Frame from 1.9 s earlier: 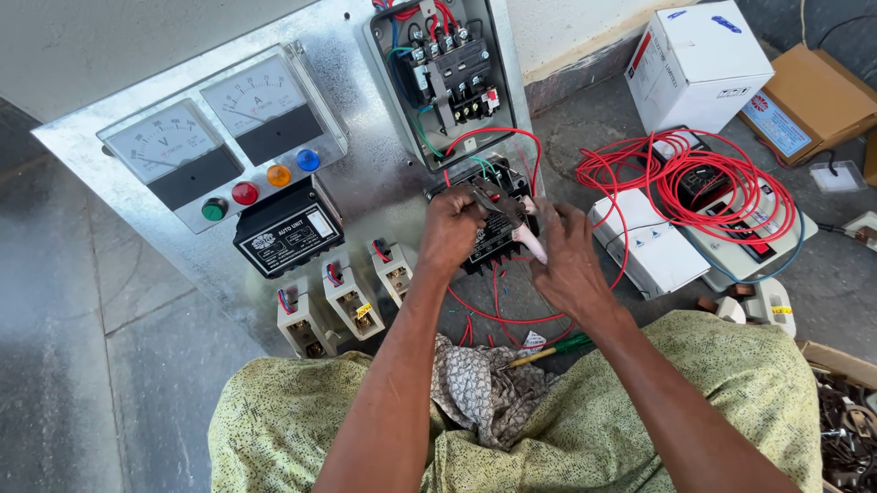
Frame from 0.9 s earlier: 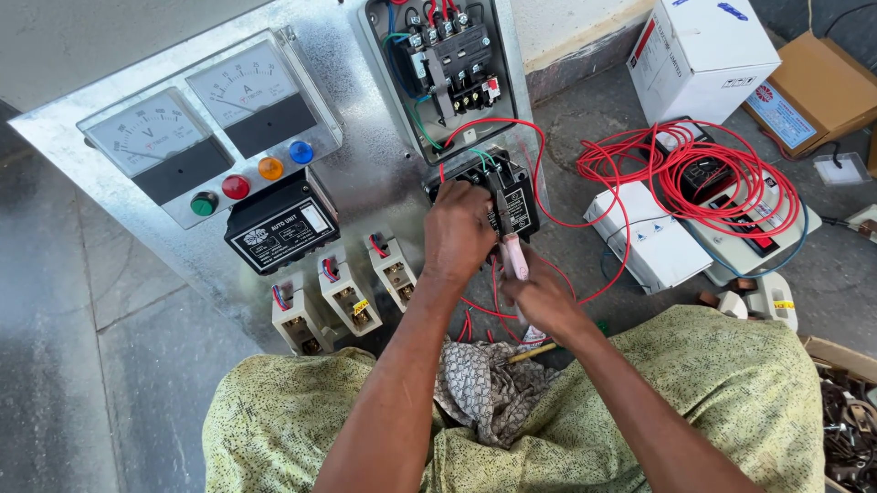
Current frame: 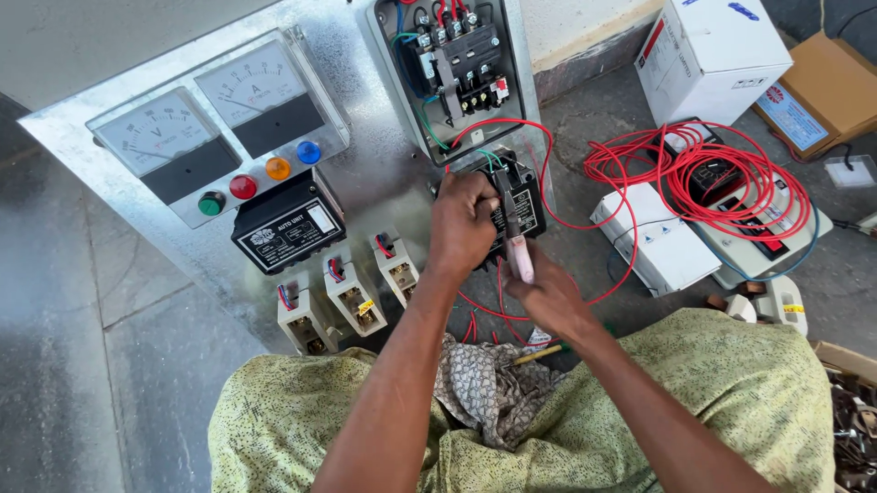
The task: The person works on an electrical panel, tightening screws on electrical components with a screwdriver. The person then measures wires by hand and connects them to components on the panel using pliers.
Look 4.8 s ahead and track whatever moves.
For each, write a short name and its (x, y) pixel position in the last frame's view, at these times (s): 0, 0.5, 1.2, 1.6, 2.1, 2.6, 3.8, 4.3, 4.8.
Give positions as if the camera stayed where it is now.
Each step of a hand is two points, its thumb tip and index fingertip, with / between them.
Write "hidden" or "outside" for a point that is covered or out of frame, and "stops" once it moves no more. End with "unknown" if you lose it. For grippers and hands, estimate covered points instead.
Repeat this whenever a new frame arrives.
pliers with pink handles: (517, 244) (528, 269) (497, 242) (519, 258) (525, 311) stops
red wire with stripped end: (473, 196) (479, 195) (483, 181) (483, 187) (496, 206) (492, 214) stops
left hand: (490, 201)/(488, 198) (497, 208)/(502, 195) (483, 187)/(486, 192) (480, 189)/(476, 209) (489, 212)/(498, 203) (496, 219)/(494, 221) (494, 221)/(497, 221) (489, 217)/(498, 218) (503, 217)/(500, 221)
right hand: (507, 281)/(511, 253) (514, 196)/(504, 211) (485, 169)/(496, 191) (517, 173)/(521, 200) (533, 257)/(534, 251) (523, 229)/(512, 211) (526, 212)/(521, 217) (510, 221)/(509, 226) (510, 311)/(546, 295)

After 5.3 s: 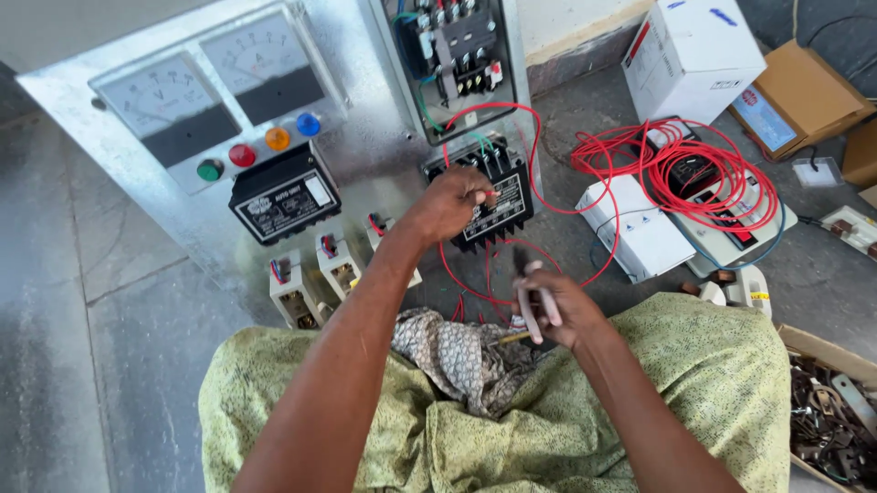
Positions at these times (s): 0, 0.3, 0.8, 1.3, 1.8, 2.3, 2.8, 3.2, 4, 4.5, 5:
pliers with pink handles: (532, 290) (525, 272) (540, 237) (536, 264) (544, 251) (542, 244) (550, 251) (542, 243) (546, 244) (541, 241) (539, 263)
left hand: (485, 197)/(488, 201) (475, 199)/(478, 198) (463, 205)/(469, 209) (464, 204)/(472, 204) (468, 202)/(475, 202) (477, 199)/(480, 198) (472, 200)/(482, 198) (473, 201)/(480, 199) (468, 201)/(476, 200) (473, 197)/(478, 197) (474, 198)/(481, 197)
right hand: (527, 279)/(516, 280) (516, 319)/(506, 297) (577, 272)/(565, 213) (542, 306)/(520, 288) (571, 293)/(565, 231) (563, 282)/(564, 238) (557, 300)/(555, 247) (571, 283)/(565, 219) (559, 286)/(561, 231) (564, 275)/(562, 222) (544, 302)/(532, 279)

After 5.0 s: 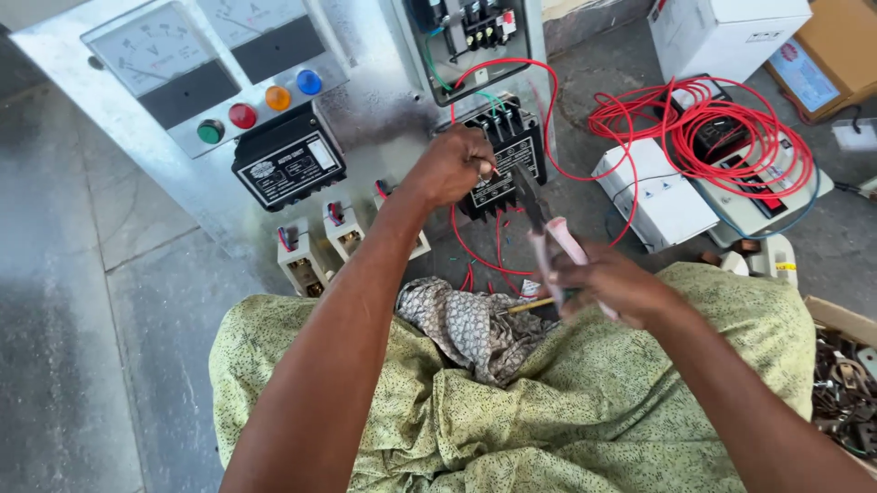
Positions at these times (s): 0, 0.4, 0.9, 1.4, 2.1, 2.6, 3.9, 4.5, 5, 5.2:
pliers with pink handles: (550, 236) (550, 222) (544, 245) (551, 223) (548, 244) (547, 218) (518, 243) stops
green-handled screwdriver with yellow shaft: (543, 303) (543, 303) (543, 303) (543, 303) (543, 303) (543, 303) (543, 303) (526, 292) (586, 185) (563, 202)
red wire with stripped end: (485, 164) (480, 167) (484, 168) (484, 167) (483, 166) (481, 164) (487, 173) (481, 165) (487, 147) (479, 126)
left hand: (483, 169)/(490, 168) (479, 171)/(488, 170) (483, 172)/(493, 171) (481, 170)/(490, 168) (482, 170)/(491, 169) (480, 168)/(489, 166) (485, 173)/(484, 175) (474, 170)/(494, 159) (462, 153)/(479, 140) (463, 136)/(473, 122)
right hand: (553, 276)/(542, 253) (575, 261)/(572, 196) (556, 280)/(527, 259) (572, 263)/(574, 201) (555, 271)/(536, 255) (568, 259)/(571, 196) (540, 262)/(529, 225) (530, 299)/(508, 284) (560, 193)/(545, 178) (525, 210)/(517, 203)

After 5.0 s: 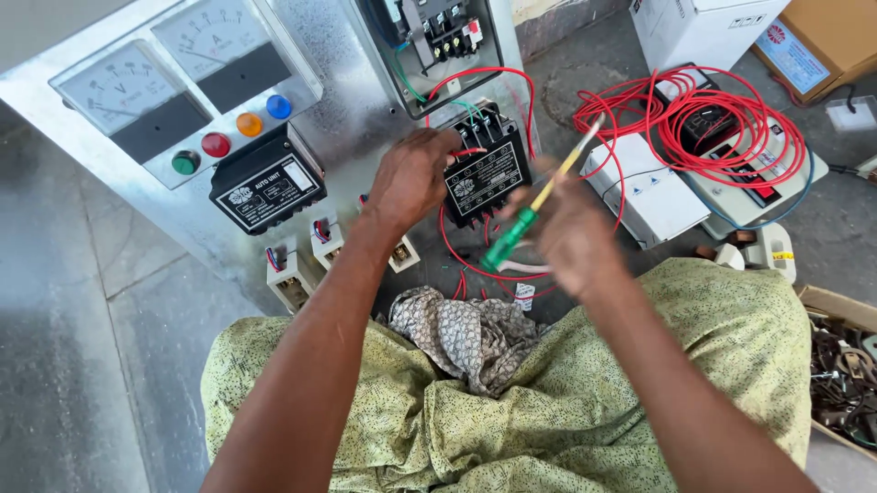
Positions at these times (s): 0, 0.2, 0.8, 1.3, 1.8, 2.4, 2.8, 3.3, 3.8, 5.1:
green-handled screwdriver with yellow shaft: (545, 193) (522, 212) (503, 191) (503, 185) (501, 183) (493, 170) (486, 173) (481, 163) (493, 160) (501, 159)
red wire with stripped end: (462, 153) (452, 133) stops
left hand: (437, 161)/(453, 148) (437, 145)/(445, 130) (441, 137)/(453, 120) (444, 138)/(449, 126) stops
right hand: (539, 195)/(524, 180) (505, 214)/(498, 207) (516, 226)/(517, 194) (518, 228)/(515, 195) (518, 226)/(511, 195) (520, 193)/(512, 169) (516, 196)/(511, 168) (524, 194)/(514, 157) (521, 187)/(537, 176) (518, 188)/(541, 176)

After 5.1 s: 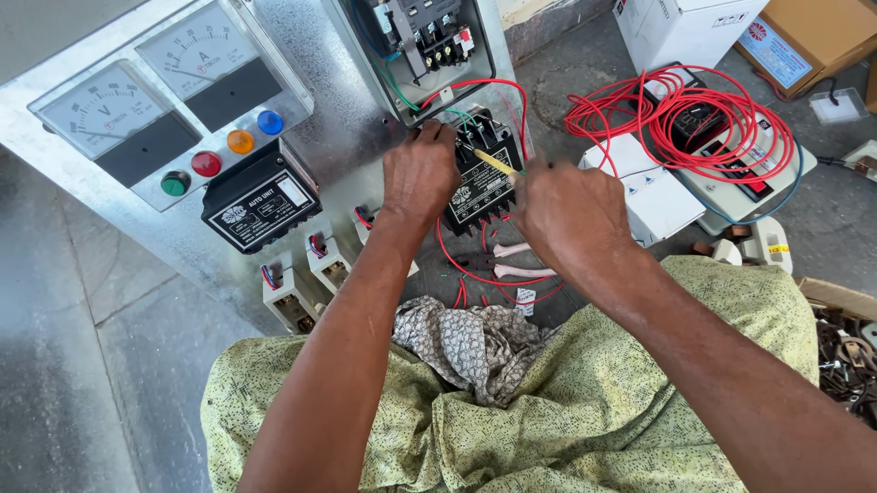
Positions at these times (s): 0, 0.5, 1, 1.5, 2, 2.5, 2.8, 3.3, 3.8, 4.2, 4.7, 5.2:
green-handled screwdriver with yellow shaft: (507, 170) (507, 170) (507, 172) (508, 174) (517, 187) (527, 200) (528, 204) (531, 204) (536, 199) (530, 194) (523, 186) (520, 185)
right hand: (521, 193)/(543, 180) (517, 194)/(542, 180) (521, 195)/(543, 184) (517, 197)/(542, 184) (532, 210)/(549, 194) (538, 224)/(565, 209) (538, 226)/(564, 212) (542, 226)/(565, 211) (547, 223)/(569, 212) (541, 217)/(565, 204) (534, 211)/(549, 192) (530, 214)/(543, 191)

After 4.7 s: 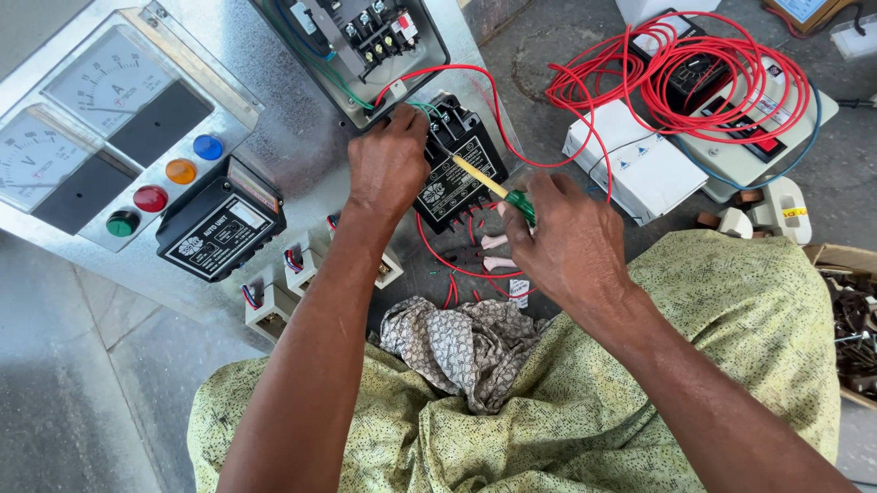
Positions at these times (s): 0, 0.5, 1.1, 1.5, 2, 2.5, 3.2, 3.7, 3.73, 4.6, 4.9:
green-handled screwdriver with yellow shaft: (493, 186) (490, 185) (487, 184) (483, 185) (482, 177) (482, 179) (476, 173) (476, 168) (477, 167) (482, 172) (480, 176)
left hand: (413, 142)/(420, 126) (412, 145)/(421, 128) (415, 144)/(425, 125) (415, 144)/(423, 128) (419, 145)/(424, 134) (420, 141)/(423, 133) (422, 142)/(425, 131) (423, 142)/(425, 131) (423, 141)/(426, 131) (450, 165)/(421, 120) (451, 159)/(423, 117)
right hand: (508, 212)/(522, 190) (504, 215)/(516, 189) (500, 216)/(514, 190) (495, 210)/(507, 193) (493, 198)/(522, 180) (494, 201)/(525, 190) (488, 198)/(511, 195) (506, 206)/(522, 182) (505, 209)/(522, 187) (491, 175)/(487, 201) (492, 197)/(520, 190)

